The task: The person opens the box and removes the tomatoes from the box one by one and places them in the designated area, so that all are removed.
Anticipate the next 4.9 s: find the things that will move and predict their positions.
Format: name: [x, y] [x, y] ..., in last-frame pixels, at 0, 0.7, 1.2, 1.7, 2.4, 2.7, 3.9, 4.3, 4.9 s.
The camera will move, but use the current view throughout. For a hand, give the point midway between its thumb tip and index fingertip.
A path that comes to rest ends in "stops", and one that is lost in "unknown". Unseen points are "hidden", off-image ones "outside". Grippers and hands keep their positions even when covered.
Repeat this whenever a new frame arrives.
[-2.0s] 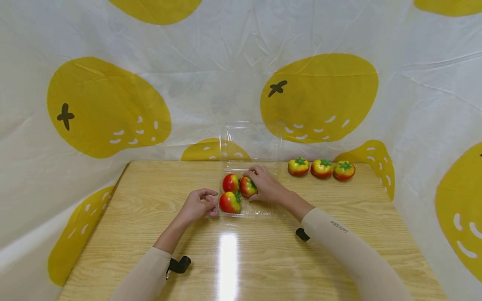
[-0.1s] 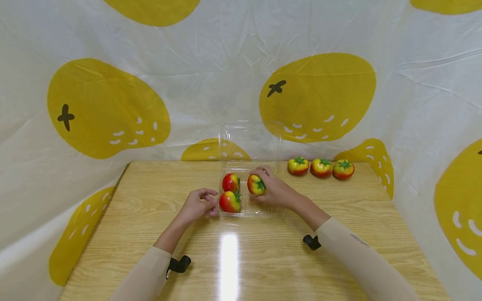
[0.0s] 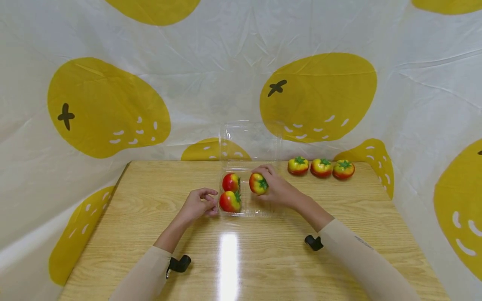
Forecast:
red and yellow tomato: [259, 184] [277, 180] [293, 181] [304, 183] stops
right hand: [260, 185] [278, 181] [297, 183] [308, 184] stops

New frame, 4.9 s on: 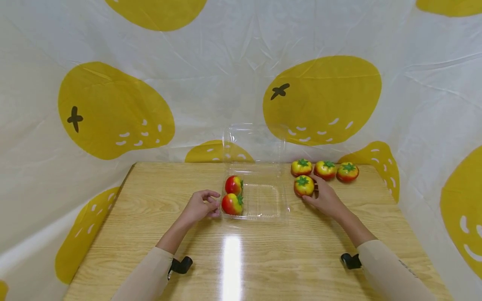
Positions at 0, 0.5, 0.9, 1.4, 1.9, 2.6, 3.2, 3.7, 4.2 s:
right hand: [312, 186] [311, 186] [311, 187] [312, 186] [317, 184] [302, 184] [271, 194] [252, 199] [241, 203]

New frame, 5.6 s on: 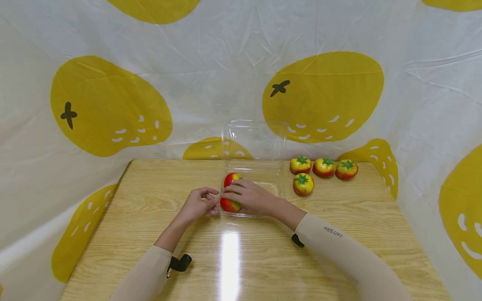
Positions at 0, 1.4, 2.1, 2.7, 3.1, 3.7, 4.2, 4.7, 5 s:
red and yellow tomato: [231, 201] [239, 201] [252, 195] [266, 191] [281, 187] [301, 184] [318, 184] [331, 185] [333, 185]
right hand: [233, 207] [241, 204] [254, 198] [268, 194] [283, 190] [303, 186] [321, 185] [333, 185] [335, 185]

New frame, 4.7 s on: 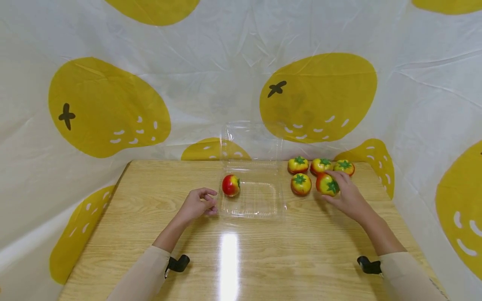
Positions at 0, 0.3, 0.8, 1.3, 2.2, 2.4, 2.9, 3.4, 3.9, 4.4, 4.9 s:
right hand: [330, 185] [332, 185] [332, 185] [331, 184] [331, 184] [332, 184] [333, 185] [333, 185] [333, 185] [337, 183] [340, 183]

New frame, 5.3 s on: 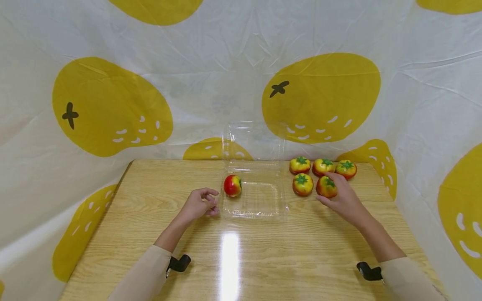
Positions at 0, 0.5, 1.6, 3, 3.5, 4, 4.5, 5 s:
right hand: [326, 186] [305, 186] [262, 186] [235, 191] [234, 193] stops

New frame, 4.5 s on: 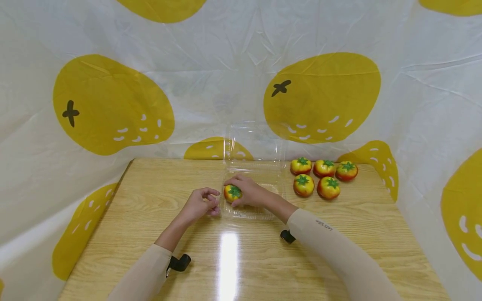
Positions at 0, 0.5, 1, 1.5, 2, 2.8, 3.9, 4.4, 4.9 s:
red and yellow tomato: [233, 194] [232, 193] [233, 194] [238, 192] [246, 192] [265, 191] [312, 187] [335, 185] [354, 185]
right hand: [232, 196] [233, 195] [234, 196] [238, 194] [247, 194] [265, 192] [313, 187] [339, 184] [359, 184]

